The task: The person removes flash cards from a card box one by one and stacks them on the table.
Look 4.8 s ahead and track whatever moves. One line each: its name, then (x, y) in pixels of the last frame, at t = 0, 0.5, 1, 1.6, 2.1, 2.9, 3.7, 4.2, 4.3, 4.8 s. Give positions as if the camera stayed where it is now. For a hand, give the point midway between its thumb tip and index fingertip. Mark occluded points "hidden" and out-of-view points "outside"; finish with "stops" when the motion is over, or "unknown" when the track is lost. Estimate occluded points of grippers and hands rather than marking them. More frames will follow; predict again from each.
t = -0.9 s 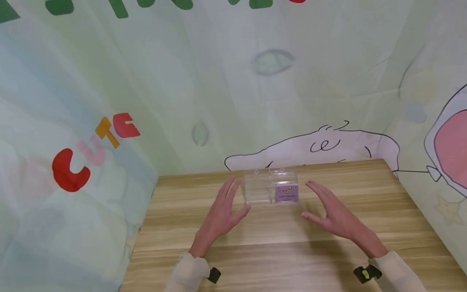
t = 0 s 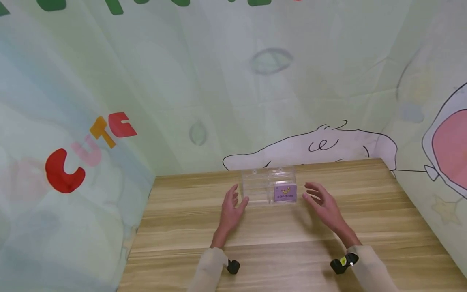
purple sandals flash card: (285, 193) (285, 193) (285, 193) (284, 193) (282, 193) (281, 193) (281, 196) (291, 195) (295, 197) (304, 213)
right hand: (295, 188) (291, 187) (287, 187) (287, 189) (284, 188) (281, 188) (281, 189) (292, 185) (294, 187) (302, 199)

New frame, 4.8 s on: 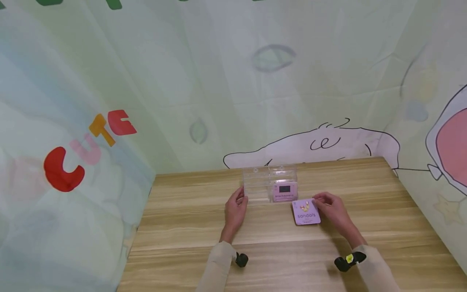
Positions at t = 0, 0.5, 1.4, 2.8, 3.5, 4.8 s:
purple sandals flash card: (306, 212) (311, 221) (310, 221) stops
right hand: (304, 198) (309, 207) (309, 210) (288, 189) (283, 188) (290, 184)

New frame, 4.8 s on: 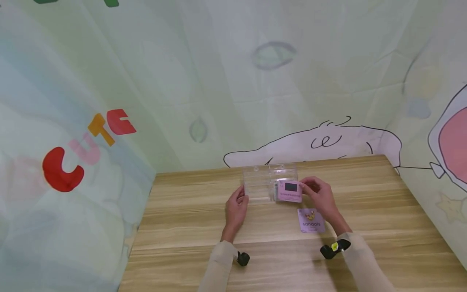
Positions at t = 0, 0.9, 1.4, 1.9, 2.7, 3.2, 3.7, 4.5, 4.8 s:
pink blackboard flash card: (290, 191) (309, 215) (312, 220) (310, 218) stops
right hand: (291, 183) (308, 201) (308, 206) (302, 201) (307, 207) (308, 205) (295, 190) (286, 186) (284, 186)

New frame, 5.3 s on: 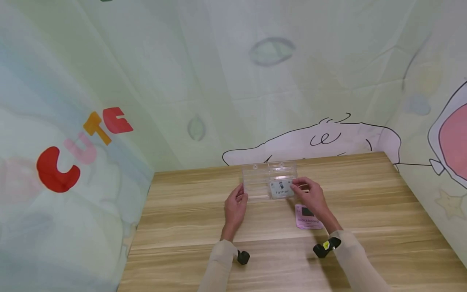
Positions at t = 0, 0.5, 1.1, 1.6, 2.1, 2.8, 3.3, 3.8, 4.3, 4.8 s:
pale blue father flash card: (282, 189) (281, 190) (295, 194) (305, 209) (308, 215) stops
right hand: (282, 183) (280, 183) (295, 183) (305, 195) (306, 202) (309, 199) (305, 192) (293, 187) (288, 185) (285, 184)

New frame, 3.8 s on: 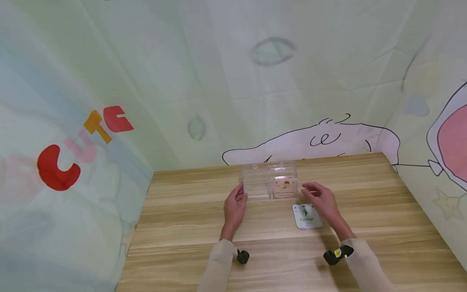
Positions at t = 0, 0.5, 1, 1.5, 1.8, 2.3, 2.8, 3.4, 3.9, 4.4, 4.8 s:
peach flash card with child picture: (285, 188) (285, 188) (283, 188) (281, 188) (281, 188) (281, 190) (287, 188) (301, 202) (305, 212) (307, 215) (306, 217)
right hand: (293, 186) (288, 185) (285, 184) (281, 184) (281, 185) (280, 184) (288, 180) (301, 189) (304, 198) (305, 202) (308, 201)

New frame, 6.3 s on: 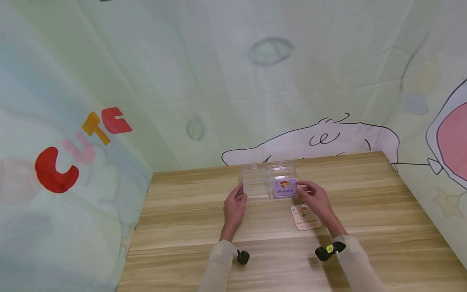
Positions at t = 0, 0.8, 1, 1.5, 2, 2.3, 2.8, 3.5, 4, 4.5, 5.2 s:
purple slippers flash card: (285, 188) (285, 188) (284, 188) (282, 189) (281, 188) (282, 189) (282, 189) (287, 190) (297, 201) (302, 212) (306, 215)
right hand: (288, 185) (286, 183) (286, 183) (284, 183) (283, 184) (283, 185) (282, 184) (288, 181) (296, 188) (299, 196) (302, 201)

